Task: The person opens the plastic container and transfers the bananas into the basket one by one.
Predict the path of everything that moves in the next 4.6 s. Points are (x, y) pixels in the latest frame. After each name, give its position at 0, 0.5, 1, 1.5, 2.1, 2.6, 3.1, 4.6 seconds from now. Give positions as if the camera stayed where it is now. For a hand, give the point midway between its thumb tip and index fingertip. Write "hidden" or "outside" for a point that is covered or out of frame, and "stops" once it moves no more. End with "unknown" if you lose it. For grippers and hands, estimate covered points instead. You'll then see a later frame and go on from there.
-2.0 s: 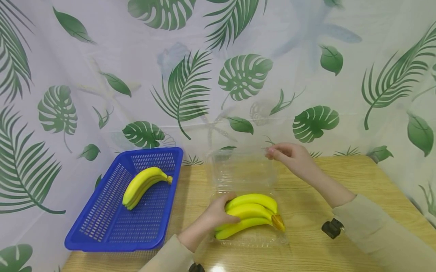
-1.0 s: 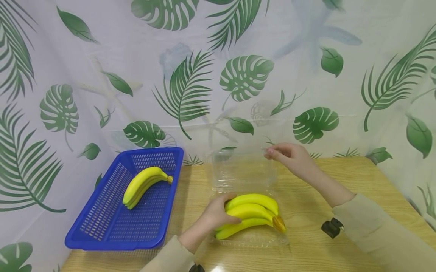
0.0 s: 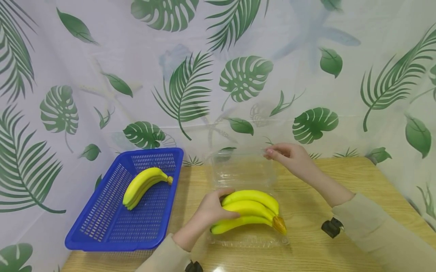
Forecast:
bunch of three yellow bananas: (248, 211) (244, 208) (238, 205) (229, 199) (214, 194) (202, 191) (185, 188) (141, 192)
left hand: (243, 197) (238, 194) (234, 192) (224, 186) (210, 181) (198, 178) (184, 178) (143, 182)

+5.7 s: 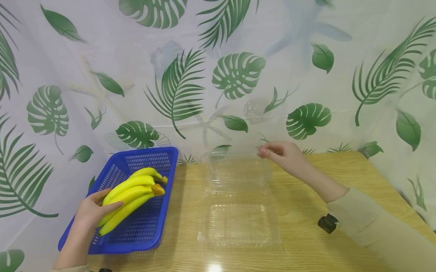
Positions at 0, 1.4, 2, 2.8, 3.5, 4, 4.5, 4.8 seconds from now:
bunch of three yellow bananas: (129, 199) (128, 214) (128, 213) (119, 213) stops
left hand: (131, 189) (132, 200) (132, 199) (130, 189) (142, 179) (158, 172) (173, 168) (181, 166)

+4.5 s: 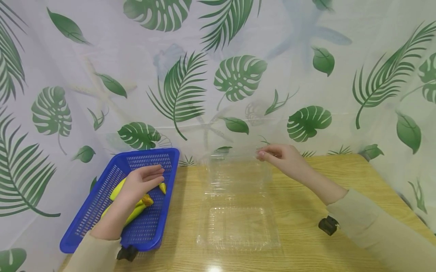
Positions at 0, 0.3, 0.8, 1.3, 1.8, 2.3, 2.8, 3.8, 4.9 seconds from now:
clear plastic clamshell container: (238, 205) (238, 204) (237, 205) (237, 205) (237, 205) (236, 205) (236, 206) (238, 212) (239, 217)
left hand: (175, 169) (183, 167) (192, 163) (201, 161) (207, 160) (209, 160) (209, 163) (211, 181) (213, 201)
right hand: (262, 153) (262, 152) (261, 152) (260, 153) (261, 153) (261, 154) (262, 158) (267, 179) (270, 205)

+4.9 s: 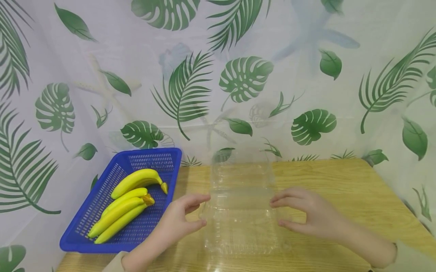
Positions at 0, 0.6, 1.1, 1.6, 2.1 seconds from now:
left hand: (216, 203) (216, 211) (216, 218) stops
right hand: (274, 208) (276, 218) (275, 226) stops

